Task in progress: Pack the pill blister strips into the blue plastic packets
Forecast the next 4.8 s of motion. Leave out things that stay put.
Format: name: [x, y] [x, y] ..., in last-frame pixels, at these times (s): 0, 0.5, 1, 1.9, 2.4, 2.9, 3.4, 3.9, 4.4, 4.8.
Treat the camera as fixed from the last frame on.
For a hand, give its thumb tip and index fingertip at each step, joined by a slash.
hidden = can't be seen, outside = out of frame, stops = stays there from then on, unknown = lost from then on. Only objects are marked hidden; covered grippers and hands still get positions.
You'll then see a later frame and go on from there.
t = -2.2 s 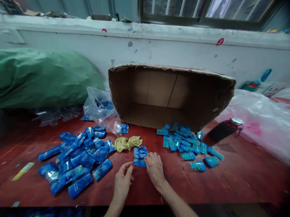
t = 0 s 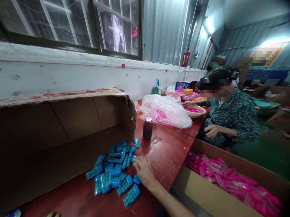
teal pill blister strip: [136, 143] [136, 142] [108, 205] outside outside outside outside outside outside outside
right hand: [136, 161]/[133, 158] [132, 143]/[133, 140] [105, 196]/[111, 184] outside outside outside outside outside outside outside

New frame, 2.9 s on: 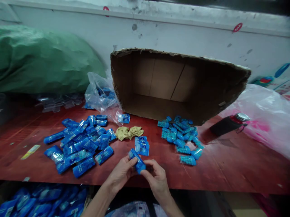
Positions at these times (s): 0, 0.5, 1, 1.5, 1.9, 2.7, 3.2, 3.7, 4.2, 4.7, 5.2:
blue plastic packet: [136, 160] [139, 166] [139, 164] [140, 162] [134, 161] hidden hidden hidden hidden hidden hidden
blue plastic packet: [142, 145] [142, 145] [142, 145] [142, 145] [142, 145] [140, 145] [142, 147] [138, 156] stops
teal pill blister strip: [188, 160] [188, 160] [188, 160] [188, 160] [188, 160] [188, 160] [188, 160] [188, 160] [188, 160] [188, 160] [163, 155]
left hand: [138, 158]/[139, 158] [139, 166]/[144, 162] [141, 161]/[144, 164] [141, 165]/[144, 164] [137, 163]/[139, 161] [135, 154]/[134, 153] [134, 152]/[136, 154] [138, 152]/[138, 155] [139, 152]/[138, 156] [138, 154]/[136, 159] [135, 156]/[136, 159]
right hand: [142, 170]/[143, 164] [141, 183]/[141, 157] [141, 172]/[140, 163] [142, 172]/[140, 161] [138, 171]/[135, 160] [147, 150]/[146, 151] [147, 149]/[147, 153] [139, 157]/[138, 157] [141, 153]/[139, 158] [168, 154]/[167, 152] [162, 153]/[164, 151]

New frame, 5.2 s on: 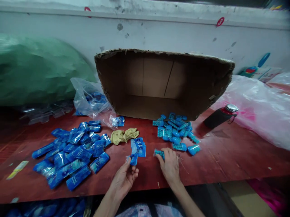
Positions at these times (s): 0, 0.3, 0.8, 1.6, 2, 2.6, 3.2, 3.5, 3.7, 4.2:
teal pill blister strip: [160, 154] [153, 153] [156, 158] [156, 158] [151, 158] [145, 163] [143, 167] [137, 169] [138, 166] [139, 164]
left hand: [131, 159]/[132, 163] [130, 160]/[130, 163] [131, 157]/[133, 161] [135, 161]/[137, 165] [131, 160]/[133, 166] [131, 160]/[132, 165] [131, 159]/[133, 161] [132, 160]/[134, 162] [133, 161]/[135, 161] [136, 161]/[141, 160]
right hand: [159, 153]/[161, 150] [152, 153]/[153, 151] [139, 160]/[138, 152] [143, 158]/[138, 154] [151, 160]/[150, 154] [144, 164]/[141, 157] [139, 169]/[139, 164] [140, 172]/[136, 159] [141, 169]/[138, 158] [141, 167]/[142, 158]

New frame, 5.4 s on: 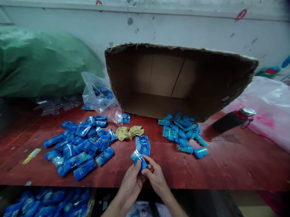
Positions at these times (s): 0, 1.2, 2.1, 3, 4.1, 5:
blue plastic packet: [143, 145] [141, 145] [138, 156] [138, 158] [140, 157] [145, 153]
left hand: [142, 161]/[147, 161] [137, 156]/[136, 154] [140, 150]/[140, 156] [135, 145]/[134, 148] [141, 150]/[140, 154] [143, 148]/[142, 154]
right hand: [142, 170]/[141, 155] [150, 147]/[147, 150] [143, 148]/[142, 157] [141, 147]/[138, 149] [143, 153]/[143, 155] [146, 152]/[144, 157]

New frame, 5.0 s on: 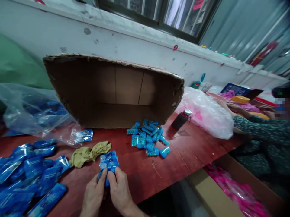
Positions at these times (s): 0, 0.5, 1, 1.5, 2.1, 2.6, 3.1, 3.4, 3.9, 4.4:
blue plastic packet: [107, 175] [106, 181] [102, 180] [86, 183] [101, 174] [105, 172] [103, 176] [102, 177] [106, 176] [104, 179]
teal pill blister strip: [164, 151] [164, 151] [164, 151] [164, 151] [164, 151] [164, 151] [164, 151] [164, 151] [152, 156] [138, 160]
teal pill blister strip: [152, 152] [152, 152] [152, 152] [152, 152] [152, 152] [152, 152] [152, 152] [152, 152] [152, 152] [127, 156]
left hand: [107, 169]/[107, 177] [106, 174]/[107, 184] [101, 173]/[102, 182] [89, 176]/[88, 183] [100, 169]/[102, 171] [104, 172]/[106, 174] [103, 171]/[106, 175] [103, 172]/[102, 180] [101, 177]/[100, 184] [96, 181]/[97, 188]
right hand: [111, 172]/[109, 180] [108, 177]/[108, 182] [104, 175]/[104, 186] [99, 145]/[98, 148] [102, 169]/[103, 175] [109, 168]/[109, 176] [107, 169]/[108, 178] [122, 163]/[119, 172] [150, 155]/[150, 150] [138, 163]/[137, 155]

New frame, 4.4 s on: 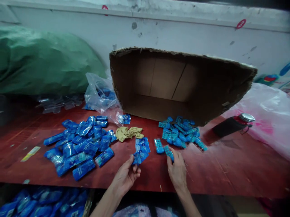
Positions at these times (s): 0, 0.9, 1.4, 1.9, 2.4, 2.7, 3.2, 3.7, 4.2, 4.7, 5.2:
blue plastic packet: [140, 157] [132, 160] [133, 160] [133, 160] [132, 161] [135, 162] [134, 156] [134, 161] [140, 167] stops
teal pill blister strip: [169, 153] [143, 163] [143, 164] [141, 164] [144, 167] [146, 167] [140, 168] [140, 171] stops
left hand: [134, 156]/[135, 162] [129, 156]/[131, 163] [129, 155]/[131, 163] [129, 154]/[131, 161] [130, 156]/[131, 160] [133, 157]/[135, 159] [137, 157]/[140, 160] [136, 160]/[140, 157] [140, 167]/[146, 165] [143, 164]/[147, 162] [143, 169]/[145, 163]
right hand: [169, 156]/[168, 148] [148, 167]/[145, 161] [149, 169]/[143, 163] [150, 170]/[142, 164] [149, 168]/[145, 162] [148, 167]/[146, 162] [142, 171]/[141, 162] [142, 175]/[144, 159] [142, 182]/[142, 156] [144, 172]/[142, 157] [146, 181]/[144, 156]

